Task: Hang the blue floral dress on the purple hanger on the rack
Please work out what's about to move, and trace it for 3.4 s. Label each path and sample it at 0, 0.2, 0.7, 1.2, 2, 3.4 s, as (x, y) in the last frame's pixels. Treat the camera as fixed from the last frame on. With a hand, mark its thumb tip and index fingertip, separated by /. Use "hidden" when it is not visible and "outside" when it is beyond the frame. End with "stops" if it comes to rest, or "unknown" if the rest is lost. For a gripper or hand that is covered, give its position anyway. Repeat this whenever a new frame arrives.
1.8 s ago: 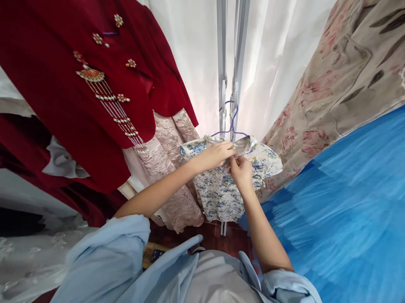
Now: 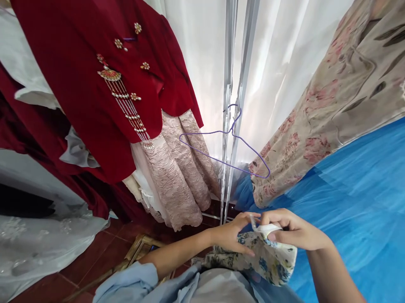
white dress with blue floral print: (266, 254) (257, 244) (276, 250) (234, 214) (189, 165) (216, 161)
left hand: (256, 269)/(261, 227) (264, 247)/(264, 239) (227, 234)/(219, 225) (186, 197)/(187, 198) (171, 116)/(171, 117) (216, 96)/(215, 98)
right hand: (270, 239)/(273, 240) (279, 232)/(282, 228) (319, 230)/(318, 228) (297, 189)/(296, 188) (240, 144)/(241, 148) (235, 164)/(233, 150)

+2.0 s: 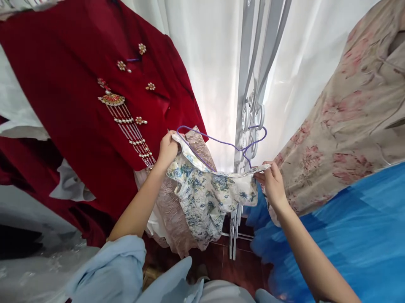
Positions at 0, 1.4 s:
white dress with blue floral print: (206, 192) (236, 184)
left hand: (180, 136)/(180, 137) (227, 112)/(226, 113)
right hand: (263, 164)/(263, 168) (262, 190)/(258, 172)

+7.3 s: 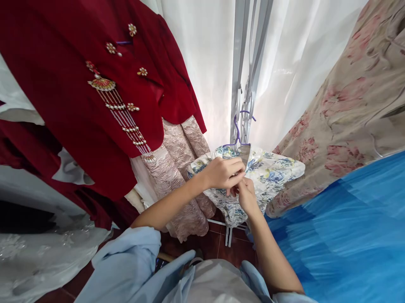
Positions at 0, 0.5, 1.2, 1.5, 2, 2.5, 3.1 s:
white dress with blue floral print: (244, 185) (240, 188) (233, 196) (246, 232) (263, 237) (207, 189) (215, 187)
left hand: (244, 173)/(241, 175) (245, 148)/(247, 150) (188, 153)/(189, 164) (251, 212)/(251, 219) (214, 215)/(209, 219) (160, 146)/(162, 147) (204, 141)/(202, 147)
right hand: (234, 176)/(229, 198) (234, 172)/(227, 187) (216, 219)/(218, 208) (228, 238)/(235, 239) (311, 174)/(319, 185) (251, 157)/(253, 159) (259, 164)/(264, 152)

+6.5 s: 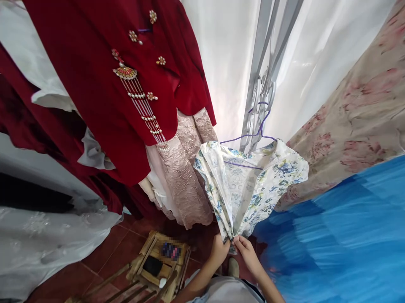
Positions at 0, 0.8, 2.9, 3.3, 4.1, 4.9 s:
white dress with blue floral print: (244, 185) (237, 193) (234, 182) (236, 211) (230, 262) (249, 245)
left hand: (232, 238)/(230, 238) (225, 233)/(229, 226) (192, 128)/(193, 135) (224, 171)/(223, 179) (235, 249)/(232, 259) (214, 225)/(209, 222)
right hand: (234, 237)/(234, 247) (248, 151)/(248, 157) (241, 187)/(245, 184) (244, 185)/(257, 179) (224, 258)/(229, 256) (282, 244)/(286, 242)

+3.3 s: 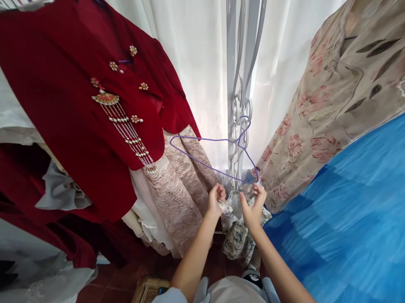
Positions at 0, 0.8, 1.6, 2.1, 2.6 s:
white dress with blue floral print: (239, 221) (243, 282) (259, 255) (259, 211) (238, 204)
left hand: (220, 182)/(220, 190) (246, 265)/(244, 279) (219, 243)/(213, 242) (246, 239)/(246, 226) (201, 205)/(198, 205)
right hand: (242, 192)/(251, 184) (237, 279)/(241, 275) (290, 243)/(293, 240) (288, 157)/(284, 158) (265, 159)/(265, 163)

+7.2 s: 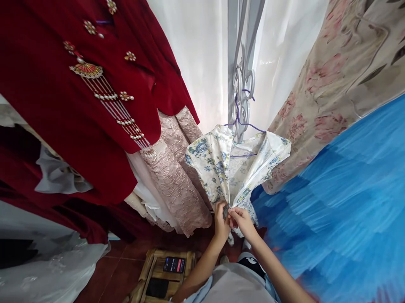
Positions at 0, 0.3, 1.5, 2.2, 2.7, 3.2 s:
white dress with blue floral print: (233, 173) (236, 169) (242, 158) (244, 153) (232, 169) (253, 169)
left hand: (228, 212)/(228, 206) (233, 206)/(235, 206) (248, 130)/(248, 137) (248, 117)/(247, 123) (185, 112)/(186, 120) (207, 166)/(209, 173)
right hand: (228, 208)/(229, 218) (232, 190)/(233, 201) (243, 140)/(244, 154) (237, 159)/(236, 168) (235, 197)/(232, 198) (220, 191)/(219, 178)

